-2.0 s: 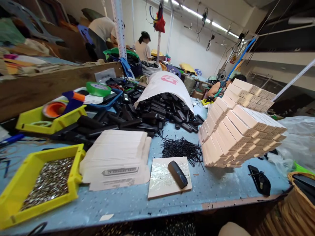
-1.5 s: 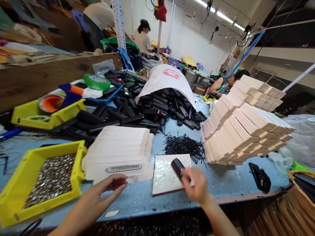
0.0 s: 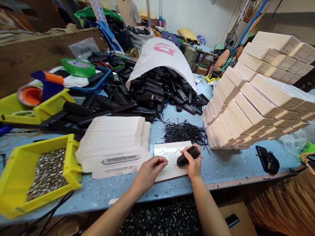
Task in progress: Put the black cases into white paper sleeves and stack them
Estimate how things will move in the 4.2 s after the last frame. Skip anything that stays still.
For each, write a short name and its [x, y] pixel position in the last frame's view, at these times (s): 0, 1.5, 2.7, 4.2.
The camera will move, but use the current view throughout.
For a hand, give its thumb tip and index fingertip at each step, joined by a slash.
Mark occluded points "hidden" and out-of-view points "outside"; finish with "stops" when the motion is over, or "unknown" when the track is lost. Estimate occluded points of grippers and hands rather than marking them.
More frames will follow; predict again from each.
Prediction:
black oblong case: [188, 156] [181, 156] [179, 155] [149, 158]
white printed paper sleeve: [118, 160] [126, 158] [144, 187] [147, 164]
left hand: [168, 162]/[167, 164] [118, 167]/[123, 162] [161, 180]/[152, 149] [151, 167]/[143, 145]
right hand: [188, 150]/[193, 148] [180, 144]/[186, 136] [161, 172]/[151, 162] [153, 156]/[149, 158]

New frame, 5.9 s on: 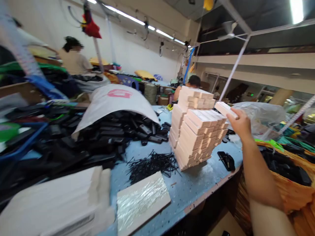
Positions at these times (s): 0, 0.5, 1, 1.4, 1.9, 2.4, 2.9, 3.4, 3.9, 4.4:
black oblong case: hidden hidden hidden hidden hidden hidden hidden [145, 164] [150, 182] [145, 191]
right hand: [228, 115]/[230, 112] [135, 166]/[131, 164] [120, 153]/[115, 150] [131, 144]/[126, 141] outside [89, 154]/[83, 159] [101, 159]/[97, 161] [143, 160]/[136, 166] [141, 184]/[144, 177] [136, 193]/[139, 192]

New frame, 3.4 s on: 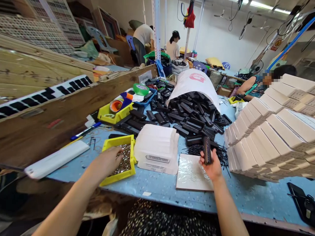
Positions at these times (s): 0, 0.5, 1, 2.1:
black oblong case: [207, 150] [208, 169] [202, 174] [208, 174]
left hand: [124, 151]/[126, 152] [123, 161]/[121, 167] [160, 165]/[156, 164] [194, 178]/[184, 175]
right hand: [208, 147]/[199, 148] [202, 166]/[204, 162] [196, 170]/[197, 171] [217, 166]/[213, 168]

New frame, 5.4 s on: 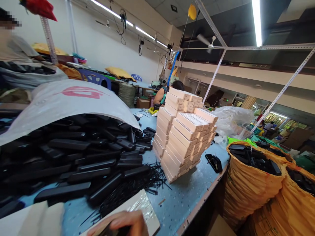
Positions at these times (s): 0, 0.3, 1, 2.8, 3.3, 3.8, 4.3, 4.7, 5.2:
white printed paper sleeve: hidden hidden outside outside [193, 115] hidden hidden hidden hidden
black oblong case: hidden hidden hidden hidden hidden [127, 162] [117, 178] [108, 231] outside

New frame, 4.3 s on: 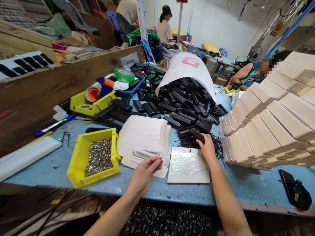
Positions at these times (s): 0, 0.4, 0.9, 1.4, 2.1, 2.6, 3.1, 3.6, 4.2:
black oblong case: [197, 135] [196, 165] [192, 166] [193, 166] [193, 163] [193, 163] [193, 163] [194, 167] [163, 181]
white printed paper sleeve: [144, 157] [144, 157] [144, 157] [148, 163] [158, 186] [165, 180] [163, 187] [145, 173] [163, 181]
left hand: [161, 162]/[160, 161] [176, 170]/[170, 167] [174, 172]/[168, 170] [147, 170]/[157, 170] [167, 184]/[168, 170] [170, 184]/[167, 177] [173, 186]/[167, 152] [138, 158]/[140, 149] [167, 185]/[161, 167]
right hand: [198, 140]/[200, 134] [204, 156]/[204, 155] [200, 160]/[201, 160] [192, 155]/[197, 148] [179, 169]/[171, 161] [174, 171]/[170, 162] [171, 171]/[164, 166] [193, 176]/[186, 170] [178, 147]/[178, 145]

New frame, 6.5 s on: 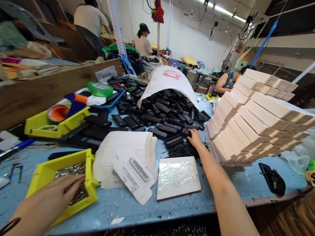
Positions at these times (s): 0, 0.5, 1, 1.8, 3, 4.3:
black oblong case: [187, 133] [174, 170] [178, 164] [26, 147] [34, 150] [34, 150]
black oblong case: hidden hidden hidden hidden [99, 142] [186, 173]
right hand: [187, 135]/[187, 128] [174, 176]/[173, 165] [179, 170]/[176, 158] [25, 152]/[33, 142] [100, 135]/[73, 141] [192, 160]/[192, 164]

